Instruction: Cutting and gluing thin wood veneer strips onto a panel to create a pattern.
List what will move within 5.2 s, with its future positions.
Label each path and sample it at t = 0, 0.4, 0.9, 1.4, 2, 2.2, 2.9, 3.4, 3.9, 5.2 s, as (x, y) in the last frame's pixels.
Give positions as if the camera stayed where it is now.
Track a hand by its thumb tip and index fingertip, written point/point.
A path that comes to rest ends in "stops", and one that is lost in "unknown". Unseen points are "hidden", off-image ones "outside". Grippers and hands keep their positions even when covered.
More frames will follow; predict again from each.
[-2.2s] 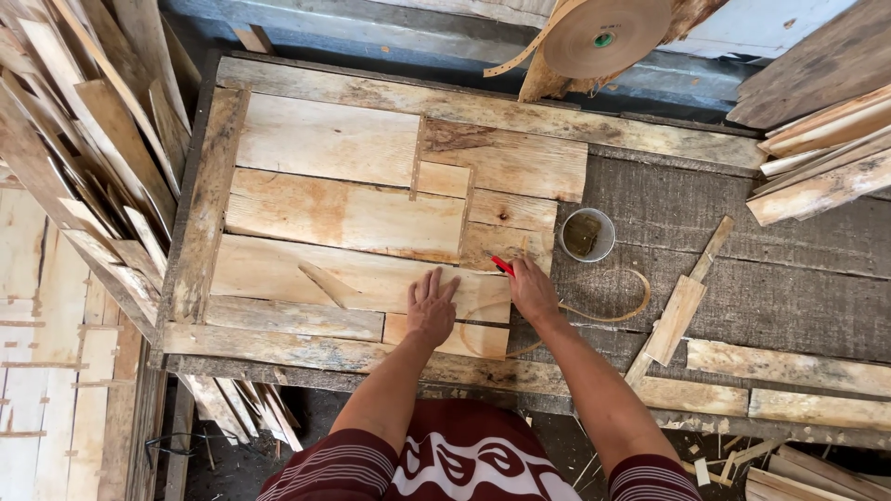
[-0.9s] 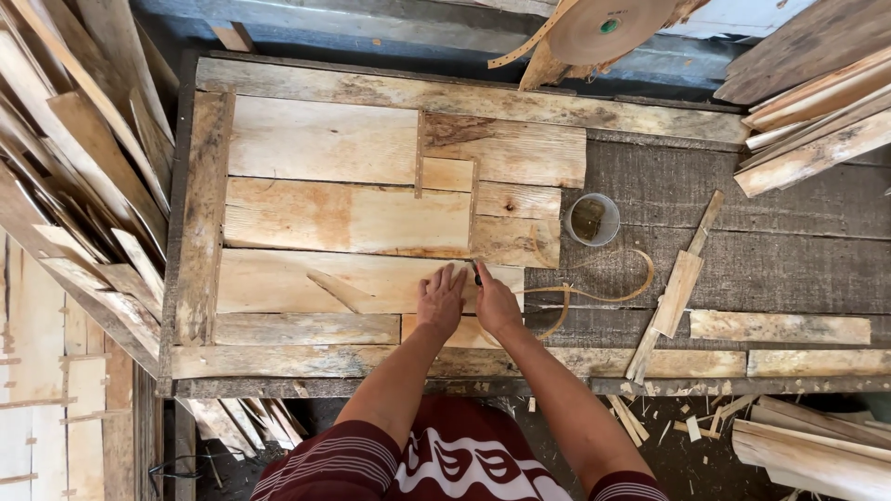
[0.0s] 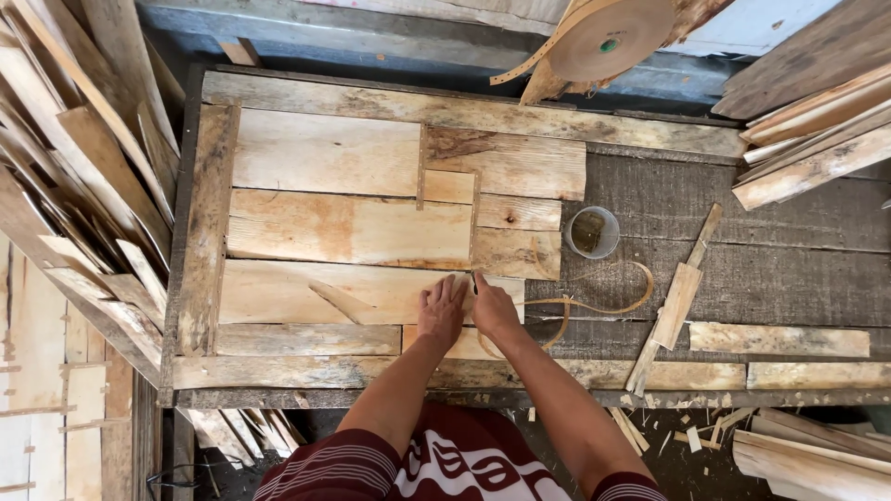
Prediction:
red utility knife: (473, 281) (474, 283) (501, 279) (528, 276) (534, 265) (533, 264) (539, 273) (585, 272) (570, 292) (540, 281)
right hand: (480, 303)/(480, 270) (481, 302)/(480, 270) (481, 300)/(478, 271) (517, 285)/(528, 283) (516, 276)/(522, 269) (515, 274)/(524, 263) (518, 276)/(527, 274) (564, 272)/(572, 270) (559, 303)/(566, 299) (528, 294)/(529, 286)

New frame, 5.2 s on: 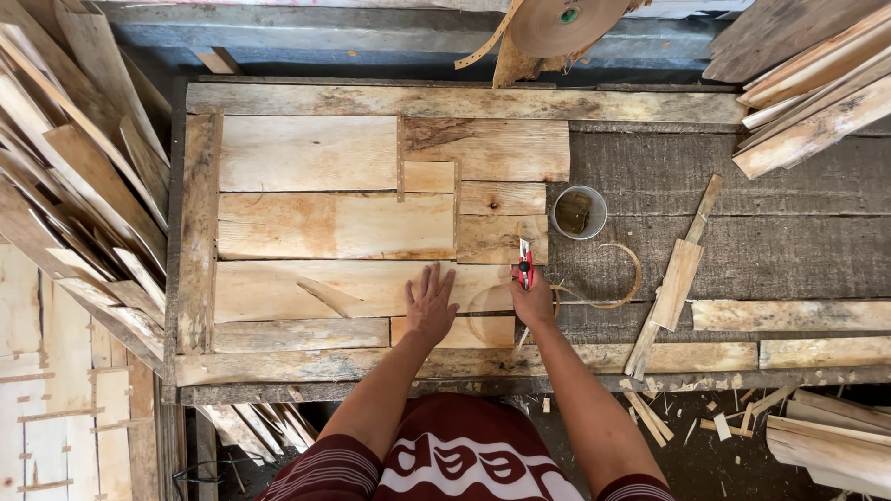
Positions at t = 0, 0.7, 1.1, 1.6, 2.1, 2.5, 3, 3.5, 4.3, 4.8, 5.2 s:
red utility knife: (525, 266) (523, 266) (513, 262) (476, 256) (466, 250) (458, 255) (455, 256) (528, 254) (612, 270) (668, 258) (668, 266)
long curled brown paper tape: (620, 302) (620, 302) (620, 302) (620, 302) (620, 302) (620, 302) (620, 302) (620, 302) (620, 302) (620, 302) (673, 256)
left hand: (456, 306)/(451, 269) (453, 303)/(450, 270) (451, 304)/(449, 271) (452, 304)/(448, 271) (451, 305)/(449, 272) (452, 303)/(443, 265) (451, 303)/(443, 259) (452, 303)/(448, 270) (501, 292)/(495, 276) (546, 298)/(549, 275) (553, 297)/(554, 276)
right hand: (513, 280)/(515, 272) (513, 281)/(514, 271) (511, 278)/(519, 267) (479, 266)/(482, 248) (468, 260)/(473, 241) (470, 259)/(465, 248) (463, 270)/(464, 248) (517, 254)/(530, 244) (602, 261)/(618, 255) (645, 268)/(666, 258) (614, 261)/(626, 241)

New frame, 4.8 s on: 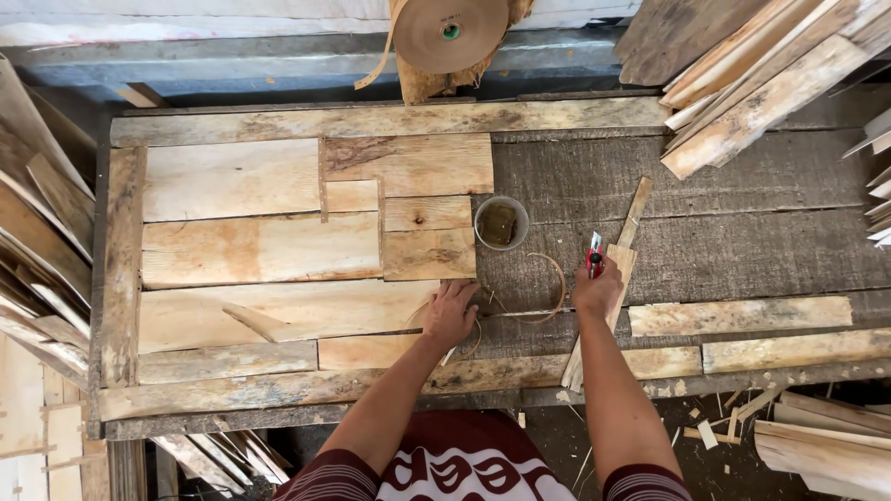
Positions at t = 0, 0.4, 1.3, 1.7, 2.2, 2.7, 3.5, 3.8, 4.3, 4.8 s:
long curled brown paper tape: (560, 295) (541, 262) (473, 322) (466, 328) (464, 328) (463, 331) (463, 331) (466, 324) (553, 287) (567, 287)
short brown paper tape strip: hidden hidden hidden hidden hidden hidden (471, 274) (450, 285) stops
left hand: (473, 308)/(476, 284) (481, 306)/(482, 285) (464, 304)/(461, 309) (467, 317)/(470, 315) (467, 309)/(467, 312) (438, 302)/(438, 291) (469, 281)/(470, 278) (439, 281)/(443, 282) (435, 291)/(439, 290) (433, 300)/(437, 301)
right hand: (581, 271)/(603, 259) (545, 266)/(555, 245) (489, 296)/(495, 298) (471, 318)/(474, 310) (476, 305)/(479, 308) (541, 255)/(546, 247) (477, 269)/(481, 243) (475, 329)/(480, 316) (564, 274)/(577, 263) (517, 317)/(517, 312)

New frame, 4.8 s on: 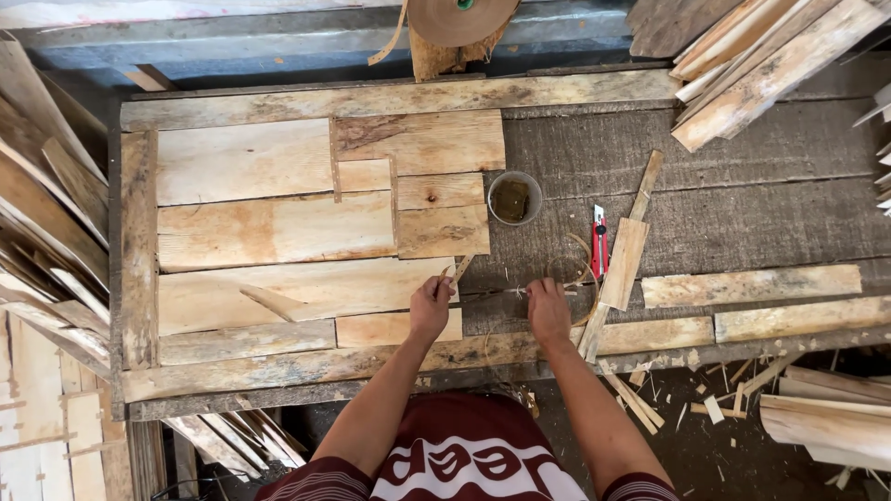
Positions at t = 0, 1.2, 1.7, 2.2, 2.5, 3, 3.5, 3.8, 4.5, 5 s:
short brown paper tape strip: (461, 269) (414, 299) (447, 314) (483, 270) (503, 233) (511, 199) (504, 210) (489, 226) (491, 224) (475, 241)
left hand: (446, 280)/(450, 281) (414, 307)/(414, 309) (450, 319)/(447, 321) (473, 280)/(469, 288) (489, 246)/(484, 256) (494, 219)/(484, 233) (490, 228)/(482, 243) (475, 243)/(469, 259) (472, 252)/(468, 266) (460, 272)/(460, 283)
right hand: (529, 295)/(530, 291) (434, 355)/(430, 352) (454, 307)/(453, 306) (489, 262)/(490, 264) (518, 221)/(517, 220) (498, 210)/(540, 190) (500, 208)/(532, 197) (503, 203)/(531, 198) (511, 199)/(519, 199) (498, 199)/(503, 199)

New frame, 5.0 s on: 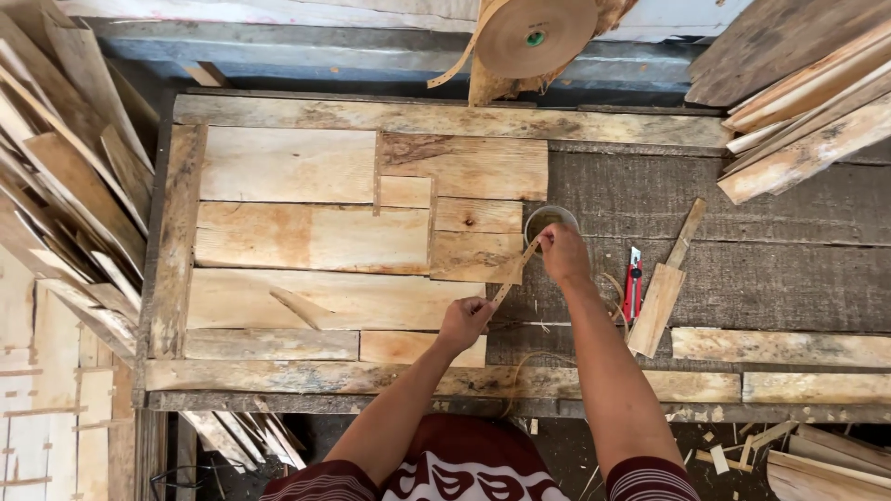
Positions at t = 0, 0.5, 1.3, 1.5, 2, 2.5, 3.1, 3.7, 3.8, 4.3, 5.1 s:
short brown paper tape strip: (514, 276) (446, 302) (434, 311) (435, 310) (433, 310) (429, 324) stops
left hand: (494, 304)/(491, 315) (443, 345)/(439, 345) (437, 339)/(433, 347) (436, 339)/(433, 347) (430, 335)/(424, 345) (420, 309)/(419, 275) stops
right hand: (541, 236)/(545, 236) (448, 267)/(451, 265) (431, 264)/(436, 264) (432, 264)/(436, 264) (432, 265)/(437, 260) (461, 281)/(468, 266) (440, 274)/(452, 244) (435, 272)/(450, 243) (434, 271)/(449, 242) (431, 255)/(446, 239) (424, 268)/(446, 240)

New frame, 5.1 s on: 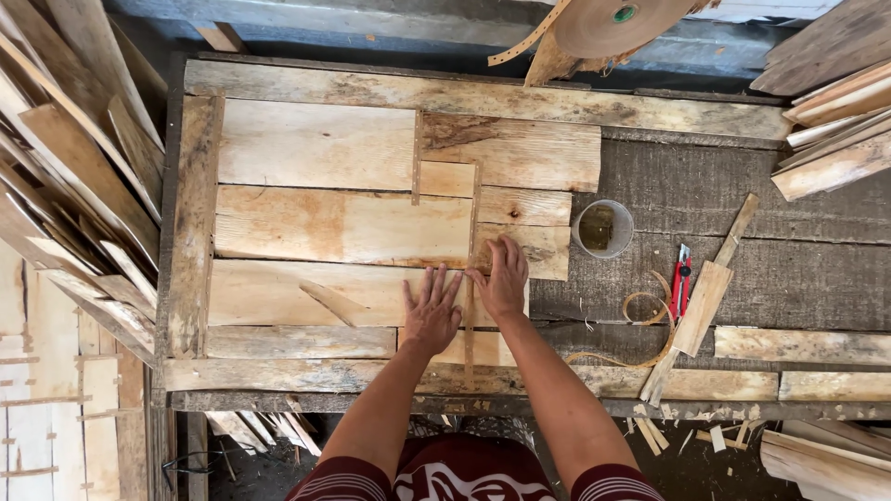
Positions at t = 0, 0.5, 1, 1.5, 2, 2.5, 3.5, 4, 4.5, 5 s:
short brown paper tape strip: (469, 330) (469, 330) (469, 330) (469, 330) (469, 330) (469, 330) (473, 313) (481, 304) (484, 305) hidden
left hand: (458, 308)/(458, 272) (456, 306)/(457, 271) (457, 306)/(457, 270) (456, 307)/(456, 272) (456, 308)/(456, 272) (457, 307)/(456, 271) (477, 327)/(465, 334) (488, 326)/(479, 327) (492, 326)/(483, 327) (512, 351)/(502, 354)
right hand: (465, 270)/(490, 240) (465, 281)/(490, 238) (467, 267)/(489, 234) (463, 263)/(490, 230) (465, 279)/(488, 236) (466, 286)/(487, 233) stops

